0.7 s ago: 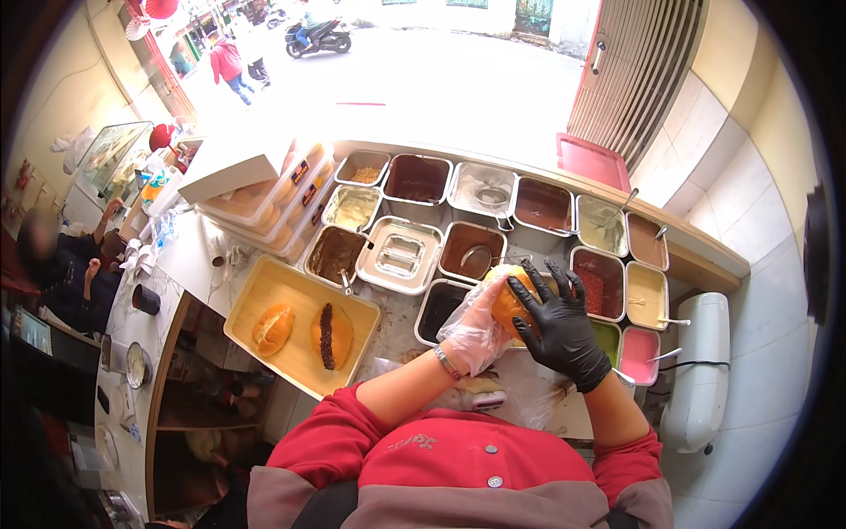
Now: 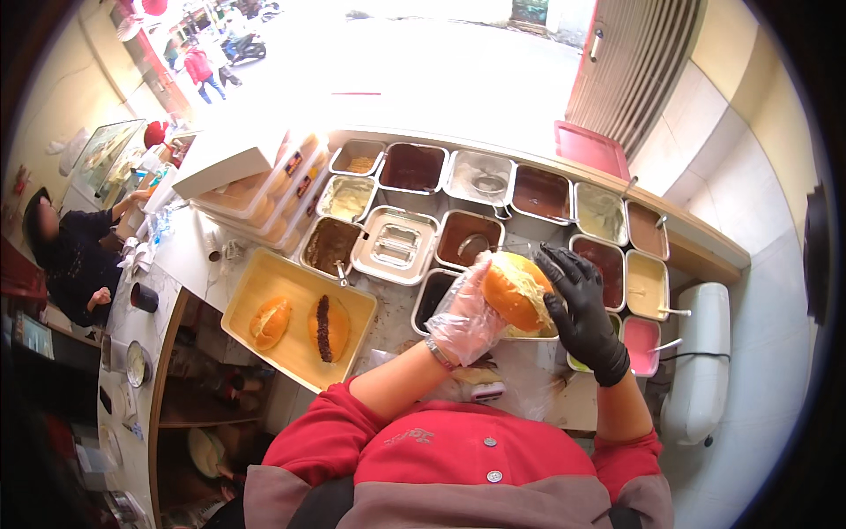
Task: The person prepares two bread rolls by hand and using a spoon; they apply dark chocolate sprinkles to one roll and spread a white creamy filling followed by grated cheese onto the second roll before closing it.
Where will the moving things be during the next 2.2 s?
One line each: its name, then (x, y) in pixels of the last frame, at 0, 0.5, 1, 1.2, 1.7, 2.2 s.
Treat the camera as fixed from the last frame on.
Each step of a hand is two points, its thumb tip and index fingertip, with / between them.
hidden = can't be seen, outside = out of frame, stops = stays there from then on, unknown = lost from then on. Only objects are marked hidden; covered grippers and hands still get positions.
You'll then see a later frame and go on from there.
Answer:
left hand: (489, 260)/(515, 262) (465, 257)/(498, 257) (477, 263)/(509, 264) (472, 260)/(506, 263) stops
right hand: (547, 299)/(542, 259) (559, 296)/(555, 280) (543, 289)/(525, 248) (553, 288)/(532, 251) (541, 319)/(547, 264) (541, 302)/(555, 253)

